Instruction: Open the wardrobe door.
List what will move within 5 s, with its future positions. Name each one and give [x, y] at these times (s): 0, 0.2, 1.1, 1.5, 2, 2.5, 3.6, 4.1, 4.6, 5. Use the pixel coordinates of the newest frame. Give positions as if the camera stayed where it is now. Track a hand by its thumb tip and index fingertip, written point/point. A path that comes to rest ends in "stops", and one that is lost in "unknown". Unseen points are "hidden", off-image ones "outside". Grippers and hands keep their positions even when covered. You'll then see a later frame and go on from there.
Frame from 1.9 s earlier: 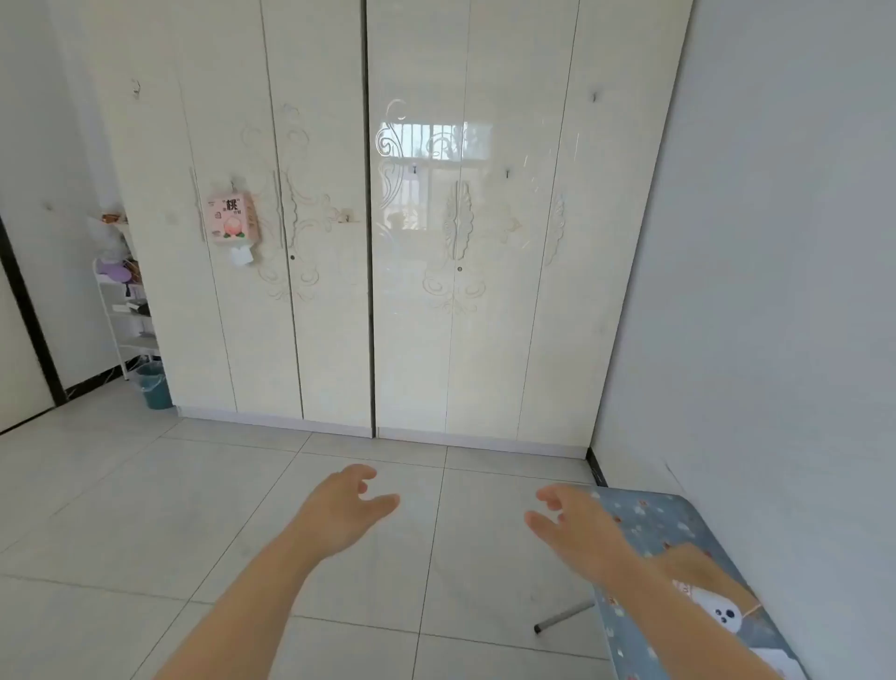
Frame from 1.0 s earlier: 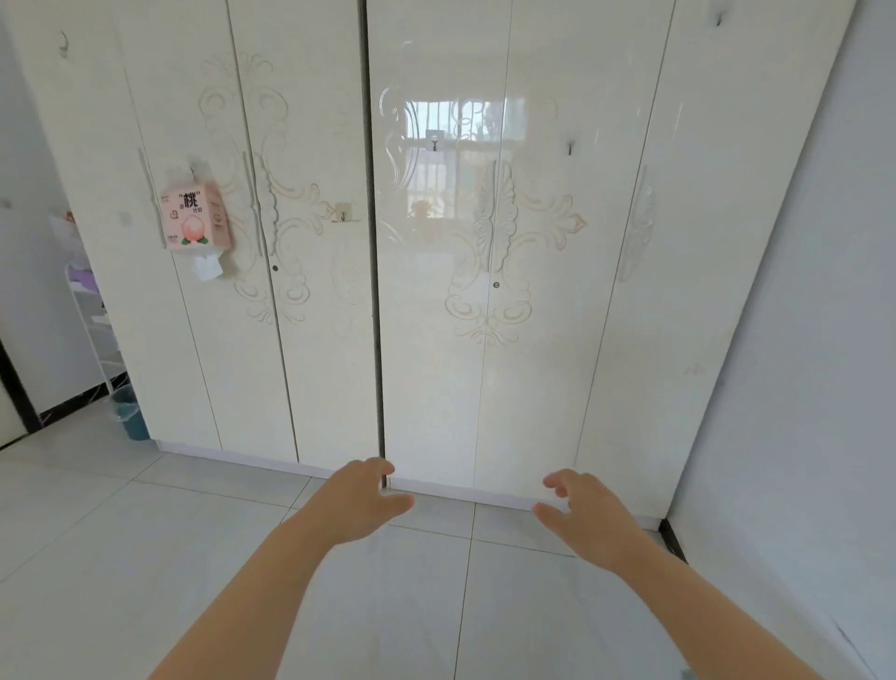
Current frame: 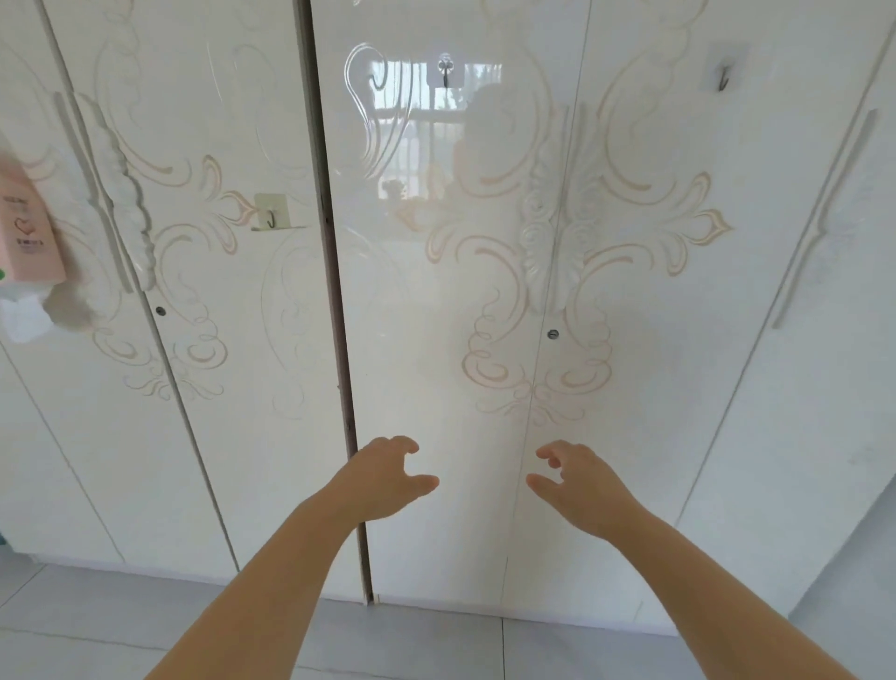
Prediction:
white wardrobe door with keyhole: [686, 238] [686, 238] [686, 238] [676, 217] [665, 203] [655, 203] outside outside outside outside
left hand: [437, 475]/[420, 440] [446, 407]/[432, 383] [531, 220]/[537, 197] [549, 208]/[555, 179] [545, 205]/[554, 177] [562, 187]/[574, 160] [886, 228]/outside outside outside [815, 255]/[816, 203]
right hand: [527, 473]/[535, 447] [512, 408]/[520, 391] [562, 214]/[580, 189] [557, 206]/[595, 172] [554, 206]/[586, 169] [580, 195]/[606, 168] outside outside outside [880, 234]/[882, 202]

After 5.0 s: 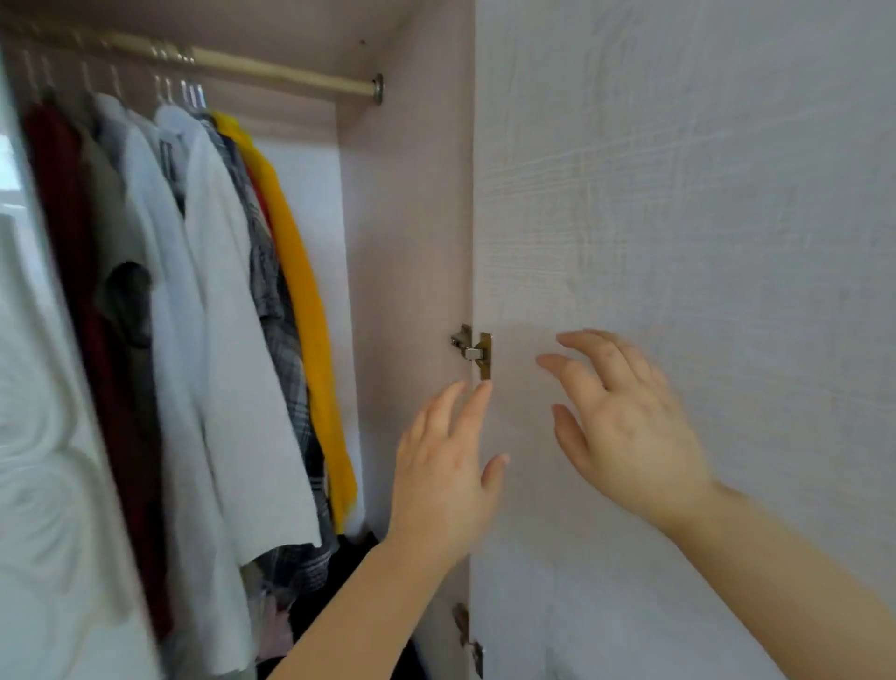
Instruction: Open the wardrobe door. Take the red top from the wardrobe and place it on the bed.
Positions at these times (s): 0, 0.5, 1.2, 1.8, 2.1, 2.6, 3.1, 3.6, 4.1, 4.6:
white wardrobe door with floral pattern: [49, 505] [49, 505] outside hidden hidden hidden hidden hidden hidden hidden
left hand: [510, 438]/[488, 362] [51, 453]/outside outside unknown
right hand: [568, 404]/[555, 358] [187, 432]/[179, 386] outside unknown

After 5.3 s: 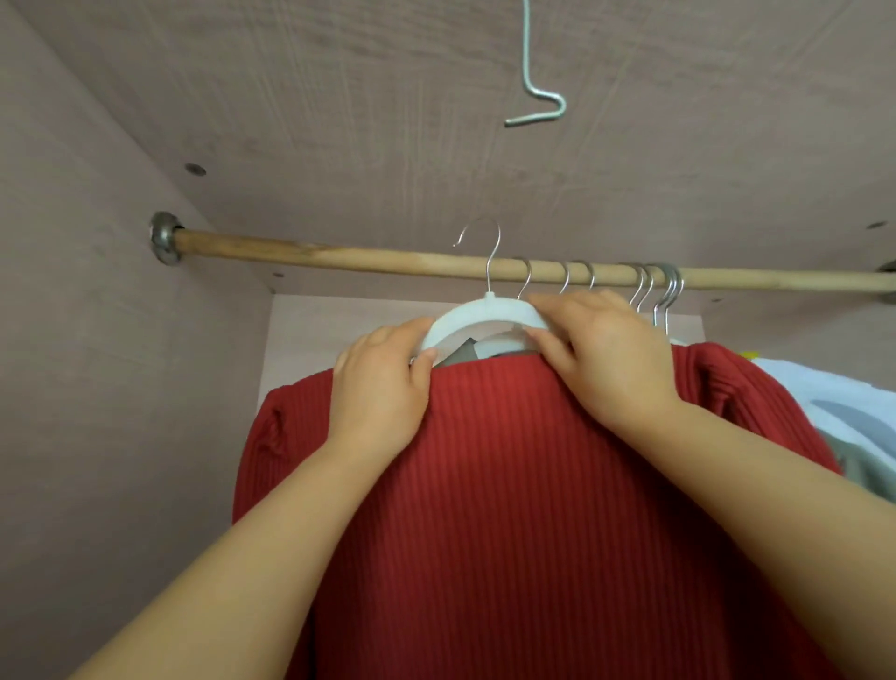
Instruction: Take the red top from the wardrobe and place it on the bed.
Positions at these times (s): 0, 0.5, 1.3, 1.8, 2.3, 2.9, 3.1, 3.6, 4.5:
red ribbed top on hanger: [504, 533] outside hidden hidden hidden hidden hidden hidden hidden
left hand: [430, 346]/[432, 318] outside/[242, 634] unknown
right hand: [529, 320]/[528, 297] [450, 617]/[424, 550] unknown

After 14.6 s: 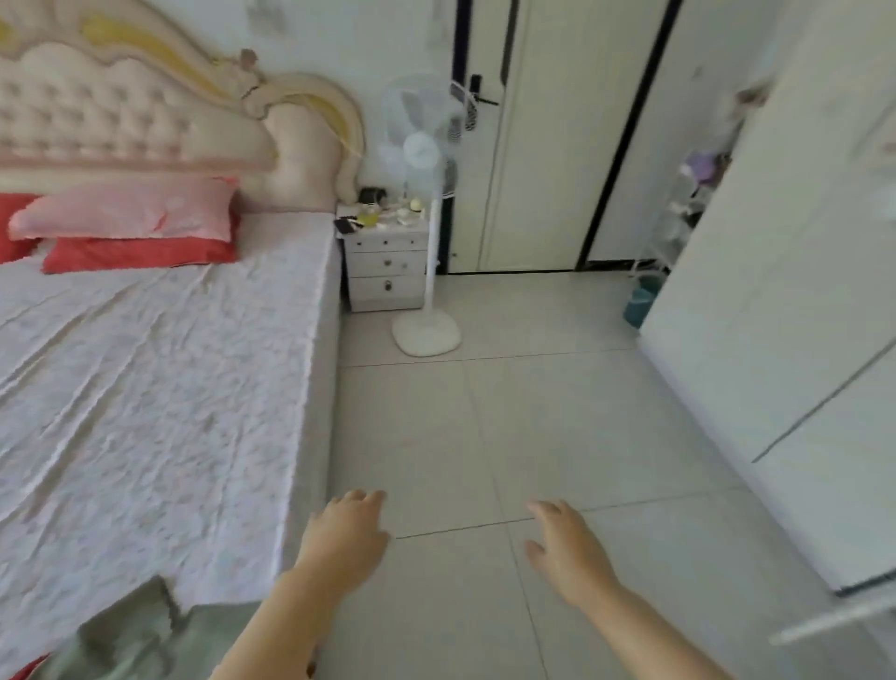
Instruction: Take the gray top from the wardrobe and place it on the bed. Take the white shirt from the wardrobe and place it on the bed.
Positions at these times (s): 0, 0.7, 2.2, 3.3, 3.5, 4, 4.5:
left hand: [391, 518]/[388, 475] outside unknown
right hand: [526, 528]/[521, 491] outside unknown

